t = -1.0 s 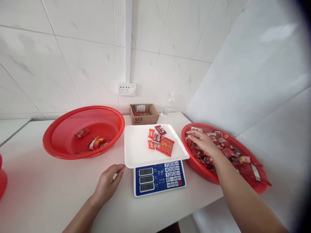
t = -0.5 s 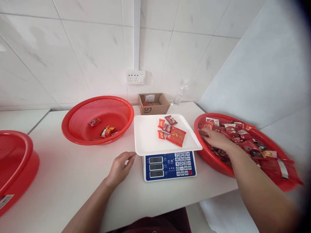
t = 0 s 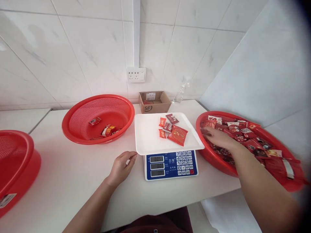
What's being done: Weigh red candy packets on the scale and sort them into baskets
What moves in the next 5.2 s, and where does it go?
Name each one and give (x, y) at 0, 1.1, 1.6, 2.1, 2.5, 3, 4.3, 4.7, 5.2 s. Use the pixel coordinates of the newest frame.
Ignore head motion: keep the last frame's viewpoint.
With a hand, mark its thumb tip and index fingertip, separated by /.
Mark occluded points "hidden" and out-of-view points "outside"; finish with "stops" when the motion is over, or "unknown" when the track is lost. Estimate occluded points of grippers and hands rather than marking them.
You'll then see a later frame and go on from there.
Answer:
red plastic basket: (99, 118) (99, 118) (57, 199) outside stops
red plastic basket: (16, 168) (16, 168) (16, 168) (63, 131) (79, 118) (99, 127) stops
dark red candy packet: (172, 119) (172, 119) (172, 119) (172, 119) (172, 119) (172, 119) (172, 119) (175, 120) (159, 121)
small red Dove candy: (168, 127) (168, 127) (168, 127) (168, 127) (168, 127) (168, 127) (168, 127) (165, 130) (159, 133)
left hand: (134, 157)/(138, 156) (77, 153)/(76, 141) (27, 168)/(17, 169) unknown

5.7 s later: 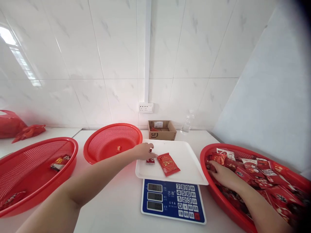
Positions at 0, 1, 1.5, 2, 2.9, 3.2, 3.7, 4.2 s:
large red packet with gold print: (168, 164) (172, 169) (138, 146) (131, 150) (121, 156) stops
dark red candy packet: (150, 150) (102, 155) stops
small red Dove candy: (151, 160) (121, 147) stops
small maroon candy packet: hidden hidden hidden hidden hidden hidden (224, 163) (183, 152)
left hand: (154, 154)/(153, 149) (179, 182)/(178, 165) (141, 139)/(139, 137) (118, 156)/(120, 153) (131, 180)/(134, 176) (131, 179)/(134, 177) (132, 177)/(134, 176) (131, 176)/(133, 175)

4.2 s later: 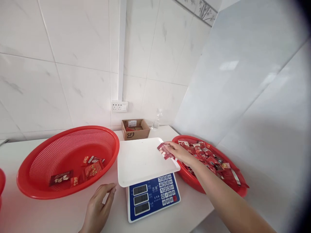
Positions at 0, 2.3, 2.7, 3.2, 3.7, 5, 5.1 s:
small maroon candy packet: (163, 149) (148, 158) stops
red Dove candy packet: (168, 155) (149, 167) stops
red Dove candy packet: hidden hidden hidden hidden hidden (163, 157) (174, 152)
right hand: (165, 146)/(164, 146) (204, 147)/(202, 149) (204, 169)/(199, 161) (207, 183)/(200, 174) (209, 153)/(207, 153) (165, 150)/(161, 148) (175, 146)/(171, 144)

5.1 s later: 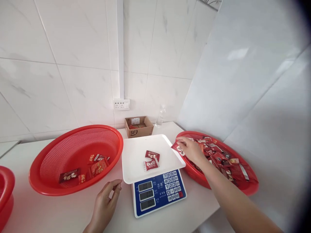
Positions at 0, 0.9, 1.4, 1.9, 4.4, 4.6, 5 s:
red packet with white stripe: hidden hidden (229, 160) (173, 150) (158, 151) stops
right hand: (179, 143)/(176, 141) (221, 165)/(221, 156) (226, 152)/(224, 144) (173, 144)/(171, 136) (222, 167)/(218, 164) (226, 163)/(222, 161) (233, 154)/(228, 150)

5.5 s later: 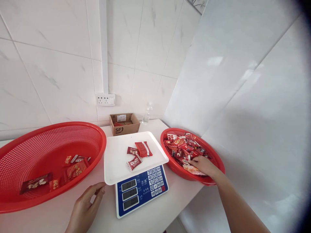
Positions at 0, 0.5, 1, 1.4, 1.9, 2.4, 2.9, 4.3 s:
cream and orange snack packet: (193, 170) (190, 169) (151, 158) (142, 165) (147, 162) stops
red Dove candy packet: hidden (185, 160) (148, 144) (130, 145) stops
left hand: (104, 191)/(105, 187) (104, 191)/(107, 188) (103, 191)/(108, 187) (103, 191)/(108, 188) (104, 192)/(109, 189) (99, 188)/(101, 182) (152, 160)/(143, 142) outside
right hand: (188, 160)/(196, 167) (182, 158)/(193, 164) (152, 146)/(153, 149) (136, 157)/(134, 148) unknown

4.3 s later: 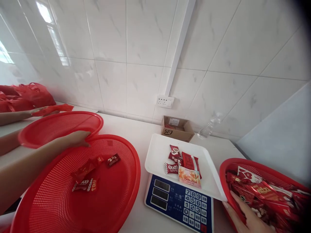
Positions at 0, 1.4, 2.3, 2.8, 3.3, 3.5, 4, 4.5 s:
red plastic basket: (62, 127) (127, 128) stops
red packet with white stripe: (191, 162) (191, 162) (191, 162) (195, 162) (186, 150) (168, 145) (129, 135) (129, 135)
cream and orange snack packet: (190, 177) (190, 177) (190, 177) (196, 178) (186, 158) (174, 146) hidden hidden
red Dove candy packet: (174, 150) (174, 150) (174, 150) (179, 149) hidden hidden hidden (118, 131)
left hand: (90, 143)/(89, 139) (167, 164)/(169, 146) (140, 129)/(141, 122) (198, 191)/(205, 164) (185, 162)/(188, 156) (174, 150)/(176, 145) (141, 145)/(143, 138) (138, 166)/(141, 164)

